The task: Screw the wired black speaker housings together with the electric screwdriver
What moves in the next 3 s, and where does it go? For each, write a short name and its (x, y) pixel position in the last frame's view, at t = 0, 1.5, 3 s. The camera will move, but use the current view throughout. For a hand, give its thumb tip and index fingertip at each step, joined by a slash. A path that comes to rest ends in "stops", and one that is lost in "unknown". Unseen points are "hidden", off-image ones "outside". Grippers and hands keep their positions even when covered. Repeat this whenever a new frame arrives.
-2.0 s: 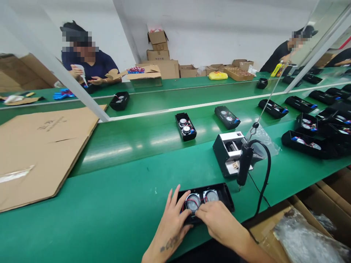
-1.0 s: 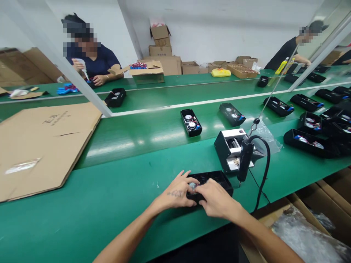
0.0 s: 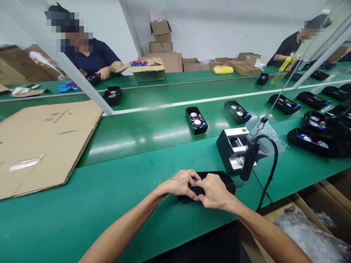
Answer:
black electric screwdriver: (250, 160) (271, 149) (277, 147)
left hand: (201, 201)/(191, 196) (199, 205)/(197, 203) (202, 209)/(197, 204)
right hand: (199, 197)/(194, 187) (252, 145)/(259, 146) (260, 141)/(265, 142)

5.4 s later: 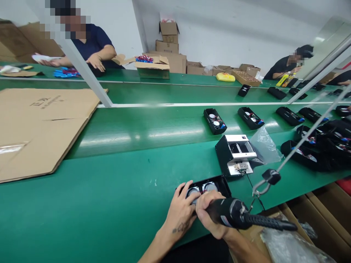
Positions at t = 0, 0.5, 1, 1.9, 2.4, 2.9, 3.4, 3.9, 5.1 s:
black electric screwdriver: hidden (287, 177) (260, 159) (304, 216) (303, 218) (303, 222) (299, 228) (261, 201) (271, 212)
left hand: (198, 208)/(202, 202) (190, 209)/(187, 207) (206, 208)/(205, 204) (221, 231)/(220, 222) (216, 226)/(220, 228) (211, 224)/(211, 223) (215, 234)/(209, 215) (199, 207)/(203, 207) (205, 210)/(207, 209)

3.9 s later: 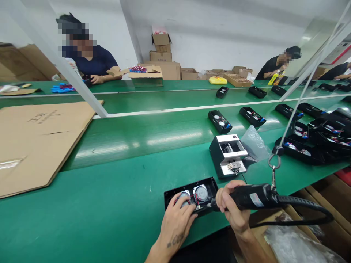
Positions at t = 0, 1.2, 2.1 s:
black electric screwdriver: (247, 198) (252, 208) (249, 209)
right hand: (225, 192)/(229, 188) (233, 203)/(234, 200) (226, 204)/(229, 202)

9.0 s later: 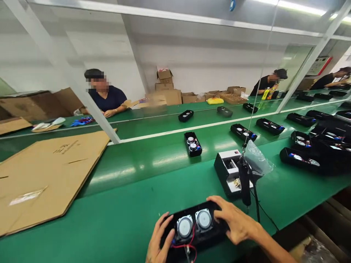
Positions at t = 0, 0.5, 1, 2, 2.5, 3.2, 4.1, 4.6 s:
black wired speaker housing: (194, 225) (199, 223) (200, 223) (201, 225) (203, 225) (199, 209) (200, 208) (203, 226)
right hand: (231, 234)/(216, 226) outside (199, 224)/(198, 224) (207, 239)/(200, 247) (208, 250)/(194, 243) (196, 225)/(190, 216) (195, 223)/(188, 213) (240, 194)/(251, 182)

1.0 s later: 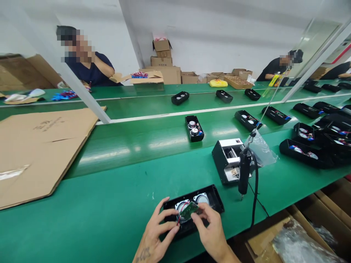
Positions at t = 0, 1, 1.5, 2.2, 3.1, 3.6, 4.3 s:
black wired speaker housing: (193, 209) (194, 210) (196, 211) (193, 197) (194, 195) (196, 210) (195, 203)
black electric screwdriver: (245, 172) (245, 172) (245, 172) (245, 172) (245, 172) (245, 172) (293, 173)
left hand: (175, 226)/(178, 228) (187, 233)/(188, 222) (184, 232)/(188, 222) (187, 216)/(180, 210) (188, 213)/(178, 209) (187, 234)/(187, 227) (192, 225)/(185, 221)
right hand: (193, 212)/(191, 211) (199, 224)/(192, 230) (200, 234)/(186, 227) (189, 212)/(183, 202) (188, 209)/(182, 199) (238, 186)/(252, 175) (265, 164)/(272, 163)

